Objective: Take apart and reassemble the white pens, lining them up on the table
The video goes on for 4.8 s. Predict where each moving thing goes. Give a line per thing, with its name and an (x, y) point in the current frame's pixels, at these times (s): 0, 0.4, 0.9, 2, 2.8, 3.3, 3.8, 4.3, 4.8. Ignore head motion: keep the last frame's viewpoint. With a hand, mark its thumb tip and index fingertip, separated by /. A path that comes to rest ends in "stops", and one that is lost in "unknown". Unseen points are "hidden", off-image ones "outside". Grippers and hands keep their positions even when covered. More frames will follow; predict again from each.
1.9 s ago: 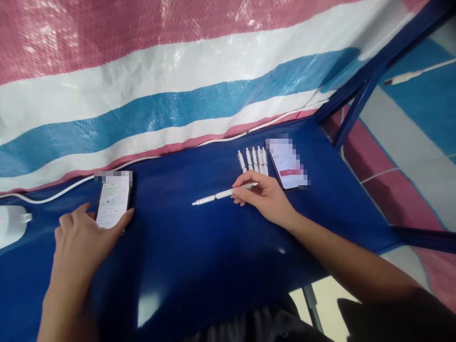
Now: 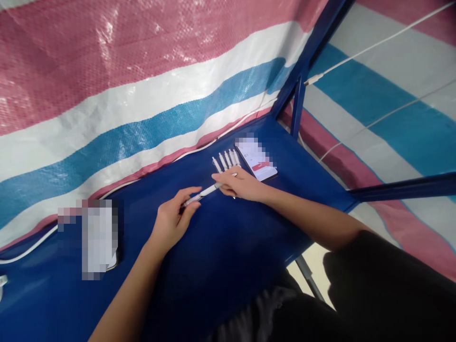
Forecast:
white pen with grey grip: (209, 190) (212, 192) (201, 188) (202, 183) (204, 188) (203, 188) (204, 193) (199, 173) (207, 182)
left hand: (198, 200)/(201, 197) (199, 202)/(201, 199) (185, 196)/(192, 196) (193, 198)/(194, 195) (192, 198)/(196, 193) (192, 198)/(196, 193) (192, 200)/(192, 196) (201, 164)/(177, 155) (211, 169)/(195, 158)
right hand: (207, 174)/(236, 191) (210, 176)/(239, 190) (214, 185)/(220, 182) (220, 160)/(219, 157) (213, 170)/(229, 182) (212, 187)/(219, 183) (212, 191)/(222, 195) (209, 182)/(218, 194) (231, 158)/(237, 164)

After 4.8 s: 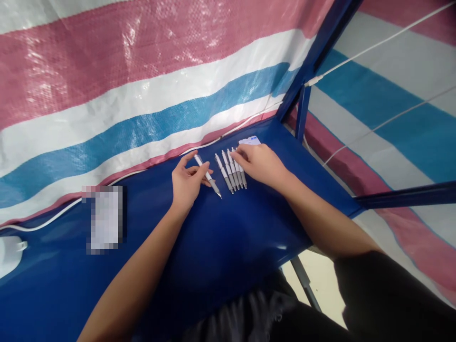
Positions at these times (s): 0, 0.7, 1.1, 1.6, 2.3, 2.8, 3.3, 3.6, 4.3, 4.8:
white pen with grey grip: (207, 175) (211, 183) (212, 183) (206, 180) (200, 179) (203, 178) (196, 183) stops
white pen with grey grip: (224, 173) (224, 173) (217, 176) (211, 176) (211, 176) (211, 176) (200, 181) stops
white pen with grey grip: (229, 171) (229, 171) (222, 172) (215, 175) (215, 175) (215, 175) (203, 180) stops
white pen with grey grip: (233, 169) (233, 169) (225, 168) (219, 173) (219, 173) (219, 173) (207, 179) stops
white pen with grey grip: (238, 170) (238, 170) (227, 162) (224, 170) (225, 172) (223, 172) (209, 177) stops
white pen with grey grip: (242, 172) (242, 172) (230, 158) (228, 170) (229, 171) (227, 171) (212, 175) (215, 167) (215, 148) (212, 168)
left hand: (211, 161)/(199, 152) (221, 171)/(209, 158) (217, 172)/(207, 159) (210, 168)/(200, 157) (203, 164)/(195, 157) (204, 163)/(195, 152) (196, 169)/(194, 162) (197, 167)/(196, 162) (190, 163)/(192, 160) (197, 164)/(198, 157)
right hand: (232, 153)/(237, 160) (228, 179)/(230, 170) (226, 182)/(226, 174) (224, 183)/(221, 176) (228, 180)/(235, 182) (226, 179)/(232, 180) (214, 187)/(218, 186) (218, 181)/(220, 180) (218, 160)/(223, 161) (216, 174)/(221, 183)

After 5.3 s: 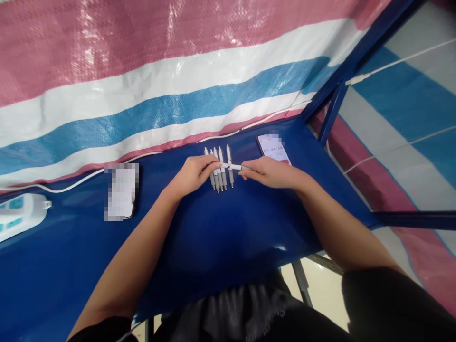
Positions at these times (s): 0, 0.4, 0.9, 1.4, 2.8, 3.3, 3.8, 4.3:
white pen with grey grip: (234, 167) (232, 156) (231, 155) (233, 154) (229, 148) (230, 149) (232, 157) (231, 155)
left hand: (222, 161)/(219, 169) (217, 156)/(215, 164) (216, 154)/(213, 166) (216, 156)/(216, 165) (214, 152)/(209, 165) (215, 152)/(210, 166) (218, 157)/(217, 162) (217, 155)/(217, 162)
right hand: (235, 174)/(245, 179) (236, 158)/(244, 160) (240, 147)/(244, 155) (237, 156)/(240, 152) (254, 136)/(260, 124) (240, 148)/(247, 142) (242, 140)/(252, 163) (240, 147)/(242, 152)

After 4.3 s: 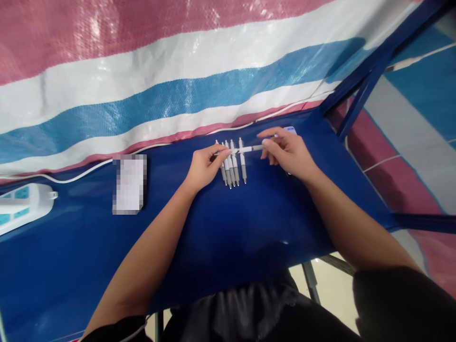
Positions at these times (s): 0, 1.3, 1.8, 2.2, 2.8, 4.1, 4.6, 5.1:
white pen with grey grip: (247, 149) (248, 155) (245, 149) (246, 145) (242, 146) (242, 148) (241, 148) (238, 143)
left hand: (233, 150)/(229, 157) (233, 155)/(228, 151) (197, 146)/(179, 133) (149, 174)/(122, 152) (149, 178)/(136, 157) (149, 180)/(138, 155) (153, 187)/(111, 163) (238, 130)/(239, 130)
right hand: (259, 141)/(258, 147) (252, 156)/(256, 166) (251, 150)/(255, 166) (252, 148)/(254, 158) (249, 150)/(250, 161) (245, 150)/(250, 162) (245, 150)/(251, 163) (244, 159)/(257, 176)

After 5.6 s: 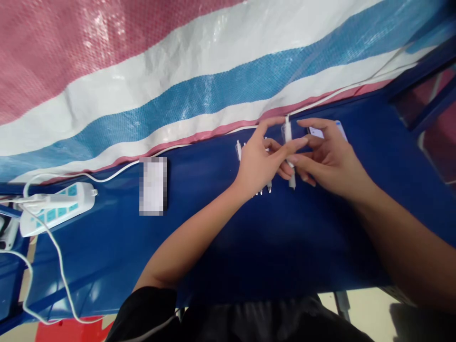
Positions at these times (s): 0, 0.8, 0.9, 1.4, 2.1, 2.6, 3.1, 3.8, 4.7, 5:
white pen with grey grip: hidden hidden hidden hidden hidden hidden hidden hidden (271, 152) (245, 173)
white pen with grey grip: (290, 152) (297, 159) (296, 162) (288, 164) (281, 165) (281, 163) (281, 159) (286, 156) (291, 155) (289, 160)
left hand: (310, 134)/(288, 118) (265, 146)/(260, 140) (273, 150)/(265, 137) (270, 157)/(271, 142) (266, 156)/(270, 137) (266, 159)/(267, 141) (262, 160)/(262, 141) (267, 149)/(256, 145) (262, 117)/(253, 128) (239, 133)/(232, 148)
right hand: (289, 157)/(298, 126) (291, 159)/(297, 127) (291, 160)/(294, 127) (285, 162)/(284, 129) (278, 162)/(275, 134) (277, 156)/(279, 127) (277, 155)/(275, 127) (285, 148)/(287, 123) (288, 152)/(286, 124) (284, 151)/(283, 127)

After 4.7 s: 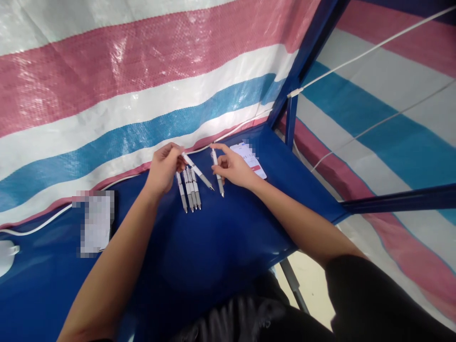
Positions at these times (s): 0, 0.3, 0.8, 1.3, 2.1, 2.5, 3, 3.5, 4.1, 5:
white pen with grey grip: (197, 171) (178, 189) (174, 190) (177, 186) (194, 175) (198, 177) (201, 183) (200, 176) stops
left hand: (185, 148)/(181, 157) (166, 161)/(167, 173) (168, 158)/(172, 168) (167, 160)/(173, 162) (179, 168)/(184, 169) (181, 168)/(184, 175) (195, 183)/(193, 184) (188, 182)/(190, 183) (188, 182)/(190, 181) (190, 183)/(193, 186)
right hand: (213, 169)/(207, 150) (211, 169)/(207, 153) (211, 169)/(209, 147) (217, 174)/(213, 164) (200, 176)/(222, 190) (204, 182)/(213, 185) (207, 189)/(221, 193) (205, 172)/(215, 177) (207, 167)/(217, 165) (206, 164)/(210, 157)

